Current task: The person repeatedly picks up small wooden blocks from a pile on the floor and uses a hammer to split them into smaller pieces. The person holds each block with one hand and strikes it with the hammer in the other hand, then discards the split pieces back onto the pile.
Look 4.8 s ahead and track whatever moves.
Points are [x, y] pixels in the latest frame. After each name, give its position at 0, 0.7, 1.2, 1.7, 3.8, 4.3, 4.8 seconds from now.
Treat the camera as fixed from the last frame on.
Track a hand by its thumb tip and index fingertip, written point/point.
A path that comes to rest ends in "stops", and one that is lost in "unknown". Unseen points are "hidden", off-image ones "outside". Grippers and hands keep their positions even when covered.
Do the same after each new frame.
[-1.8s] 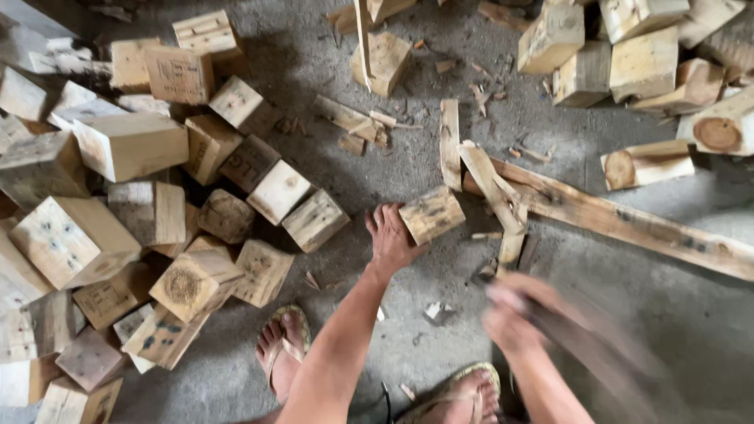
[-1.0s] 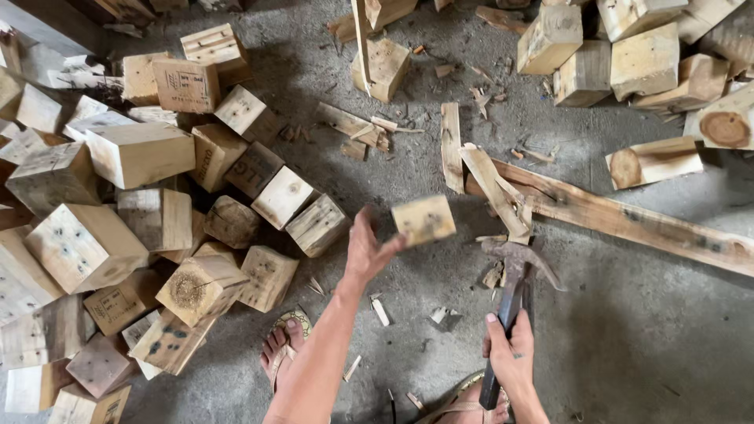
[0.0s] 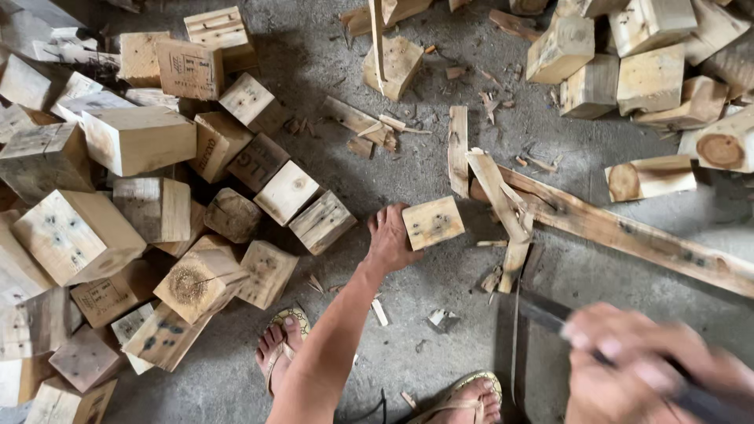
claw hammer: [660, 367] [641, 360] [571, 245] [507, 250] hidden hidden [465, 317]
pale wooden block with nail marks: [432, 224] [433, 218] [443, 217] [441, 216] hidden [218, 173] [218, 173]
tan wooden block: [560, 48] [560, 48] [560, 48] [560, 48] [572, 47] [541, 83] [449, 191]
left hand: [425, 253]/[409, 198] [427, 250]/[410, 195] [434, 246]/[417, 190] [434, 244]/[418, 189] [545, 78]/[556, 19] [511, 104]/[517, 60] [433, 196]/[404, 170]
right hand: [610, 340]/[599, 328] [559, 348]/[572, 336] [528, 290]/[540, 281] [485, 287]/[499, 286] unknown

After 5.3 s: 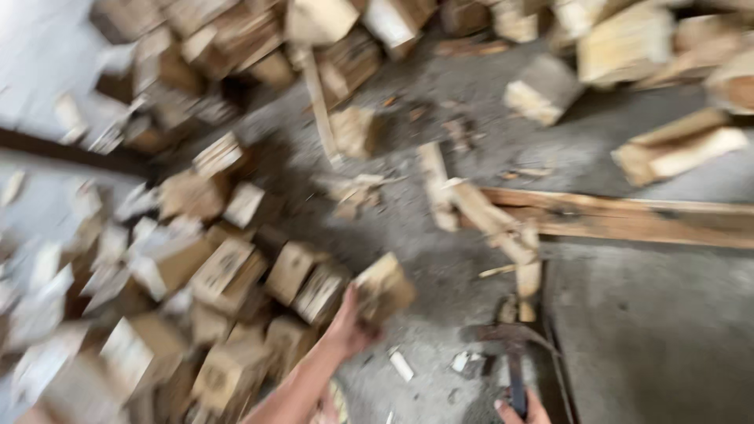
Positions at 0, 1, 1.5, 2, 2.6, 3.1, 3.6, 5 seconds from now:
claw hammer: [514, 359] [508, 348] [508, 348] [508, 348] [530, 374] [521, 309] [479, 288] [449, 270]
tan wooden block: [383, 289] [372, 322] [149, 317] hidden hidden hidden hidden outside
wooden block with reddish round end grain: [677, 147] [666, 174] [407, 296] [399, 306] [399, 306] [384, 282] [393, 277] [400, 268]
left hand: [352, 281]/[375, 296] [382, 343]/[359, 300] [188, 336]/[133, 304] outside [434, 288]/[483, 270] [415, 295]/[400, 247] [416, 293]/[408, 253] [420, 276]/[413, 247]
right hand: [486, 383]/[502, 366] [622, 188]/[733, 137] [420, 322]/[398, 257] [489, 363]/[519, 316] [533, 398]/[525, 385] [513, 355]/[520, 348] [485, 321]/[504, 319] [473, 288]/[479, 283]

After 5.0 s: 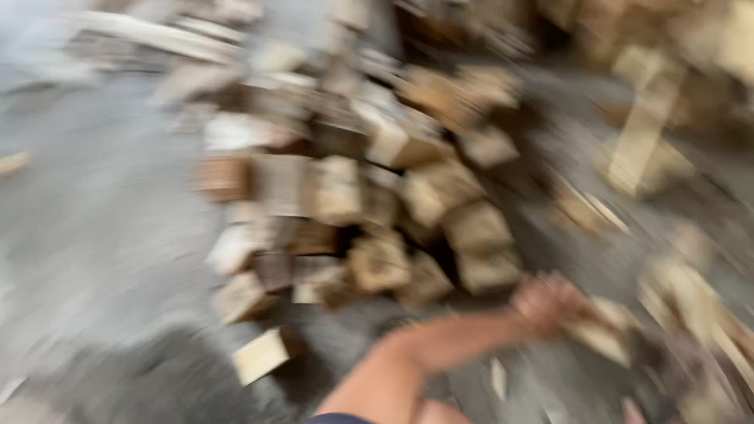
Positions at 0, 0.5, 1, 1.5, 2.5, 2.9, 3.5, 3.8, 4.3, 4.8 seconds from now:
claw hammer: [660, 377] [656, 421] outside outside outside outside outside outside outside outside
wooden block with reddish round end grain: [603, 330] [608, 337] [608, 339] [611, 343] hidden hidden hidden [383, 217] stops
grayish wooden block with nails: outside outside outside outside outside outside [749, 314] [598, 334] [585, 344] [586, 345]
left hand: [570, 336]/[583, 306] [562, 346]/[576, 309] [558, 345]/[578, 308] [560, 350]/[578, 308] [529, 258]/[530, 205] outside [695, 316]/[747, 319] [563, 326]/[612, 329] [559, 372]/[585, 300] [561, 373]/[592, 304]
right hand: [656, 407]/[668, 410] outside outside outside unknown

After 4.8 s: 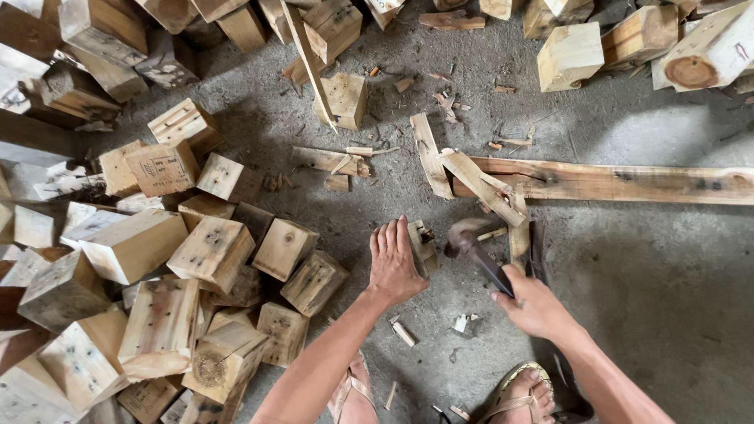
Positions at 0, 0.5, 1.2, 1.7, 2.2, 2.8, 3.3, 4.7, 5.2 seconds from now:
claw hammer: [483, 259] [475, 278] [474, 265] [476, 265] [471, 260] [518, 236] [483, 288] [460, 280] [462, 277]
grayish wooden block with nails: [419, 247] [413, 249] [405, 250] [408, 248] [408, 250] [411, 225] [398, 267] stops
left hand: [424, 280]/[398, 217] [423, 285]/[389, 222] [411, 286]/[377, 223] [414, 286]/[379, 222] [405, 284]/[386, 216] [410, 261]/[424, 232] [407, 286]/[417, 259] [392, 280]/[396, 239] [392, 285]/[395, 238]
right hand: [492, 292]/[499, 277] [473, 304]/[481, 286] [468, 296]/[480, 289] [472, 296]/[484, 284] [463, 290]/[475, 282] [507, 272]/[517, 264] [473, 330]/[483, 322] [456, 314]/[464, 300] [457, 313]/[466, 298]

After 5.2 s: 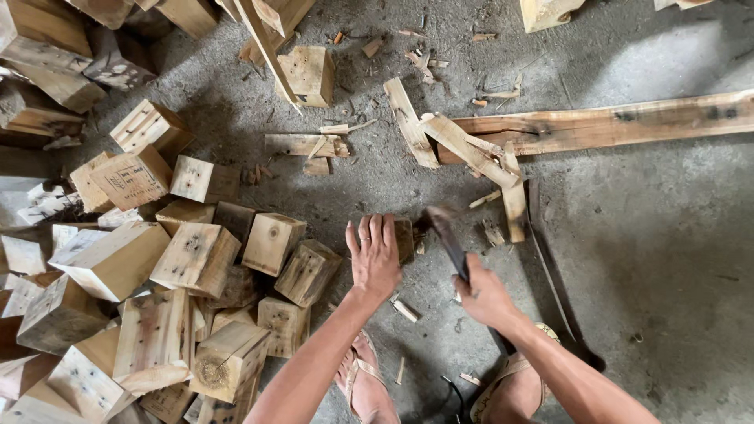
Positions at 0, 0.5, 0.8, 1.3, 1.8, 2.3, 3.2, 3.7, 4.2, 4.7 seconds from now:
claw hammer: [454, 247] [466, 238] [450, 247] [478, 239] [472, 238] [467, 237] [527, 237] [476, 230] [467, 235] [512, 220]
grayish wooden block with nails: [398, 240] [398, 241] [399, 241] [383, 219] [389, 221] [393, 221] [389, 214] [386, 206] stops
left hand: [388, 261]/[385, 214] [389, 251]/[384, 212] [389, 258]/[385, 215] [401, 271]/[389, 219] [399, 254]/[377, 191] [402, 254]/[380, 190] [421, 242]/[361, 193] [415, 238]/[364, 186] [413, 242]/[354, 192] [410, 225]/[349, 197]
right hand: [457, 281]/[465, 264] [464, 276]/[472, 264] [460, 280]/[467, 268] [473, 276]/[484, 258] [476, 275]/[480, 261] [476, 278]/[481, 254] [503, 282]/[510, 277] [473, 264]/[479, 253] [466, 263]/[472, 257] [503, 259]/[502, 244]

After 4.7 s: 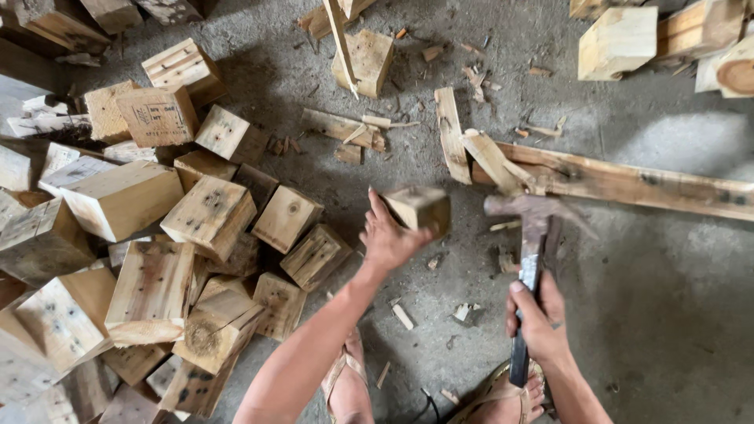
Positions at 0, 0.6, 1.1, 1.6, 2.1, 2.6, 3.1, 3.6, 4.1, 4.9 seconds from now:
claw hammer: [531, 253] [490, 295] [490, 294] [488, 300] [488, 297] [488, 295] [494, 292] [514, 260] [499, 258] [471, 161]
grayish wooden block with nails: [418, 211] [416, 233] [414, 241] [414, 241] [438, 215] [332, 214] [368, 220] [362, 223] [325, 164] [322, 178]
weathered dark-streaked wooden block: [315, 257] [315, 257] [315, 257] [359, 218] [357, 203] stops
left hand: [429, 235]/[371, 194] [381, 204]/[429, 232] [370, 282]/[356, 254] [363, 239]/[361, 192] [416, 229]/[423, 185] [323, 223]/[316, 196] [383, 259]/[350, 202] [388, 253]/[347, 207] [359, 192]/[311, 144] [370, 207]/[317, 159]
right hand: [515, 289]/[516, 275] [482, 314]/[479, 310] [481, 312]/[479, 308] [479, 315]/[477, 308] [477, 314]/[476, 305] [476, 310]/[477, 303] [484, 310]/[481, 304] [502, 303]/[511, 290] [490, 301]/[496, 281] [429, 231]/[447, 201]

